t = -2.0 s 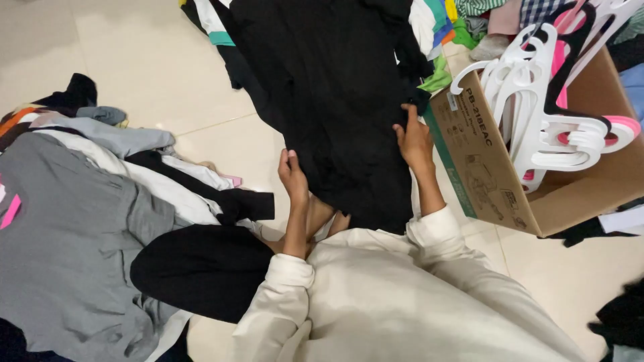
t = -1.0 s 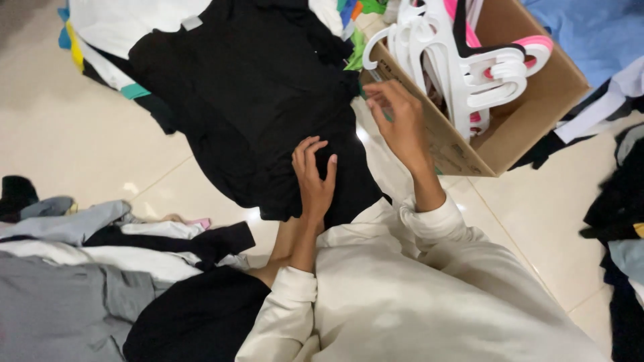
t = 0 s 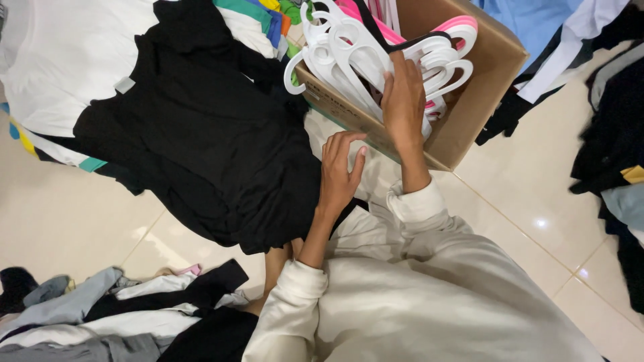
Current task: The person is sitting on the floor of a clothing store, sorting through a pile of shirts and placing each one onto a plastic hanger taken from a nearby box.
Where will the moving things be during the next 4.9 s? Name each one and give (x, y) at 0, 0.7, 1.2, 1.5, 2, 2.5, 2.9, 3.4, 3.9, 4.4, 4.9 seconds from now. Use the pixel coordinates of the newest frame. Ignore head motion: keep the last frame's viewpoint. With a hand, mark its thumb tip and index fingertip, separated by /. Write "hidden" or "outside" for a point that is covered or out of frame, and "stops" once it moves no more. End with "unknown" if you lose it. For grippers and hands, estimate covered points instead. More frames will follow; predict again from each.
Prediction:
black t-shirt: (206, 136) (206, 136) (206, 136) (206, 136) (226, 151) (229, 151) (218, 155) (215, 157) (220, 159) (215, 160) (222, 158)
white plastic hanger: (377, 75) (257, 174) (226, 208) (226, 204) (253, 202) (264, 209) (283, 230) (292, 238) (303, 235) (299, 241) (269, 227)
left hand: (362, 148)/(366, 138) (287, 190)/(286, 175) (231, 222)/(248, 210) (232, 226)/(247, 214) (247, 227)/(247, 224) (259, 225)/(254, 218) (228, 221)/(232, 220) (239, 219)/(239, 214) (245, 243)/(230, 232) (242, 249)/(237, 245) (271, 254)/(271, 239)
right hand: (393, 71)/(389, 67) (236, 153)/(179, 164) (237, 190)/(209, 171) (257, 183)/(255, 173) (282, 177)/(281, 175) (295, 182)/(293, 180) (303, 205)/(300, 201) (309, 222)/(297, 208) (318, 220)/(298, 196) (319, 224)/(293, 199) (297, 209)/(270, 177)

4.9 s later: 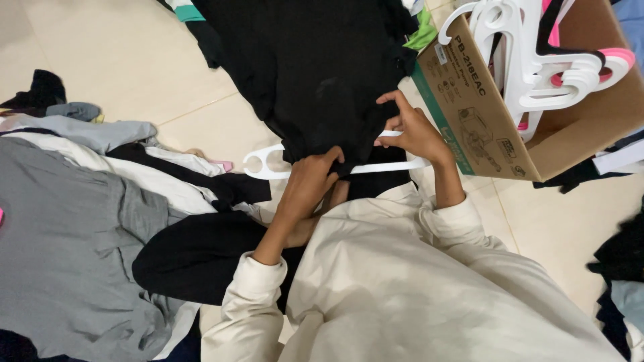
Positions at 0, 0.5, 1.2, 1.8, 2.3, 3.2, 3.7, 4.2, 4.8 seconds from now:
black t-shirt: (322, 70) (316, 71) (316, 71) (318, 75) (318, 77) (315, 87) (320, 87) (329, 92) (333, 103)
white plastic hanger: (342, 151) (338, 145) (333, 145) (331, 151) (337, 144) (341, 140) (336, 141) (333, 137) (322, 141)
left hand: (332, 175)/(342, 161) (337, 190)/(358, 166) (350, 185)/(370, 163) (342, 180)/(350, 152) (296, 171)/(304, 141) (376, 155)/(371, 161) (344, 126)/(335, 135) (330, 119)/(327, 122) (284, 94)/(287, 99)
right hand: (377, 147)/(372, 104) (368, 142)/(359, 105) (373, 138)/(354, 108) (349, 138)/(347, 107) (371, 127)/(369, 93) (378, 130)/(361, 89) (367, 136)/(351, 93) (371, 132)/(359, 91) (402, 103)/(390, 89)

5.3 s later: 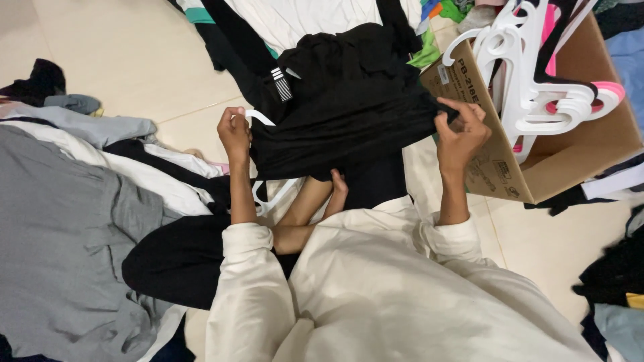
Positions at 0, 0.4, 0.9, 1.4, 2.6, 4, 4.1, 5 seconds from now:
black t-shirt: (342, 116) (348, 111) (350, 110) (359, 122) (350, 112) (341, 141) (341, 141) (337, 147)
white plastic hanger: (302, 161) (301, 165) (302, 159) (293, 156) (324, 159) (377, 147) (382, 145) (372, 146)
left hand: (239, 112)/(244, 114) (255, 114)/(262, 116) (251, 114)/(260, 119) (234, 114)/(245, 114) (322, 126)/(327, 132) (254, 145)/(264, 161) (255, 148)/(263, 163) (285, 149)/(271, 136)
right hand: (445, 111)/(440, 99) (454, 103)/(454, 101) (445, 115)/(449, 110) (465, 123)/(467, 119) (325, 142)/(328, 146) (391, 103)/(388, 124) (397, 98)/(392, 122) (388, 105)/(381, 127)

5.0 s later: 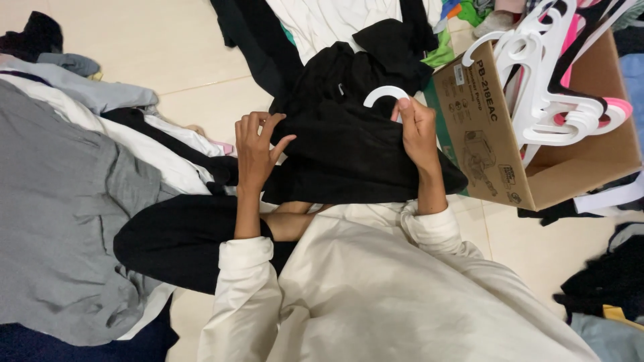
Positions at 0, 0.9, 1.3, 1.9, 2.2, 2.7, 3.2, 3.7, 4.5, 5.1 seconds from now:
black t-shirt: (347, 136) (341, 138) (346, 144) (346, 146) (346, 145) (339, 145) (341, 151) (339, 143) (335, 128) (339, 142)
white plastic hanger: (382, 139) (386, 130) (361, 146) (357, 146) (368, 139) (384, 130) (340, 158) (313, 132) (277, 111) (298, 123)
left hand: (295, 133)/(282, 118) (282, 143)/(273, 134) (303, 141)/(294, 152) (326, 162)/(322, 164) (297, 152)/(298, 147) (249, 137)/(249, 143) (318, 162)/(313, 151) (284, 142)/(282, 138) (254, 133)/(246, 134) (279, 140)/(271, 134)
right hand: (404, 98)/(393, 120) (416, 83)/(401, 111) (365, 105)/(365, 134) (358, 104)/(358, 128) (385, 97)/(378, 123) (423, 84)/(405, 110) (332, 129)/(339, 150) (371, 120)/(375, 118) (382, 173)/(381, 177) (401, 101)/(398, 111)

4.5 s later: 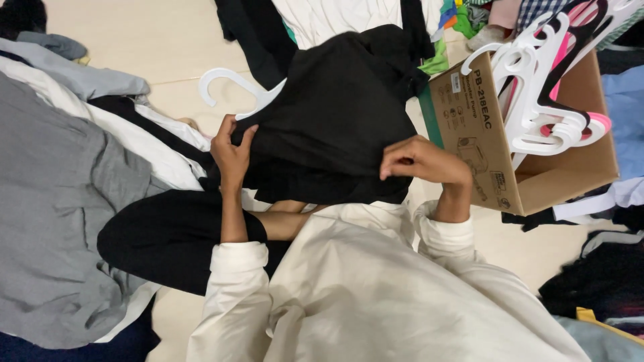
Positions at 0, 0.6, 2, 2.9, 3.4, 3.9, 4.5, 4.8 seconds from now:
black t-shirt: (337, 126) (339, 140) (339, 144) (327, 153) (324, 154) (325, 158) (316, 158) (323, 157)
white plastic hanger: (277, 106) (298, 119) (318, 126) (345, 106) (342, 105) (333, 117) (333, 106) (342, 105)
left hand: (253, 127)/(244, 127) (278, 135)/(270, 129) (276, 136)/(278, 131) (228, 129)/(233, 112) (225, 132)/(222, 123) (272, 138)/(271, 132) (209, 128)/(242, 120) (221, 131)/(231, 138)
right hand: (383, 171)/(382, 176) (402, 102)/(398, 112) (403, 84)/(393, 80) (380, 92)/(381, 96) (378, 92)/(381, 97) (351, 103)/(350, 108) (363, 94)/(362, 97) (372, 93)/(372, 96)

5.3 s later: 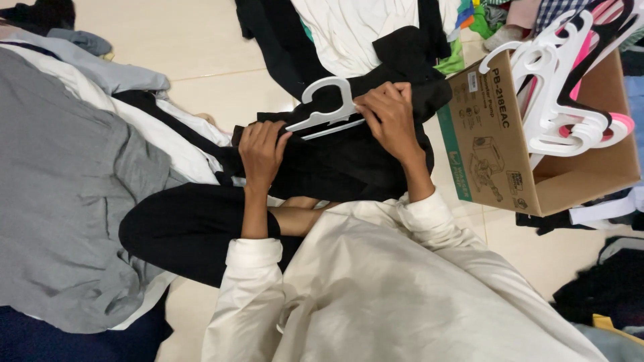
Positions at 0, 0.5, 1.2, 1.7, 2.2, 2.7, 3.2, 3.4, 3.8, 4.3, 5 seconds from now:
black t-shirt: (337, 161) (345, 145) (342, 155) (336, 155) (335, 155) (335, 156) (329, 152) (325, 149) (304, 166) (257, 243) (8, 328)
white plastic hanger: (337, 116) (316, 107) (317, 114) (311, 114) (329, 103) (323, 105) (310, 99) (293, 93) (250, 109) (163, 203) outside
left hand: (293, 131)/(284, 124) (263, 124)/(257, 125) (262, 125)/(258, 127) (260, 126)/(254, 128) (224, 130)/(221, 107) (254, 124)/(247, 117) (232, 125)/(226, 124) (207, 133)/(204, 130) (153, 164)/(143, 160) (78, 325)/(55, 323) outside
right hand: (356, 103)/(355, 107) (427, 83)/(423, 92) (375, 96)/(371, 89) (380, 80)/(374, 68) (393, 84)/(399, 85) (383, 87)/(385, 86) (371, 74)/(376, 69) (377, 64)/(395, 44) (348, 63)/(352, 64) (273, 108)/(275, 91) outside

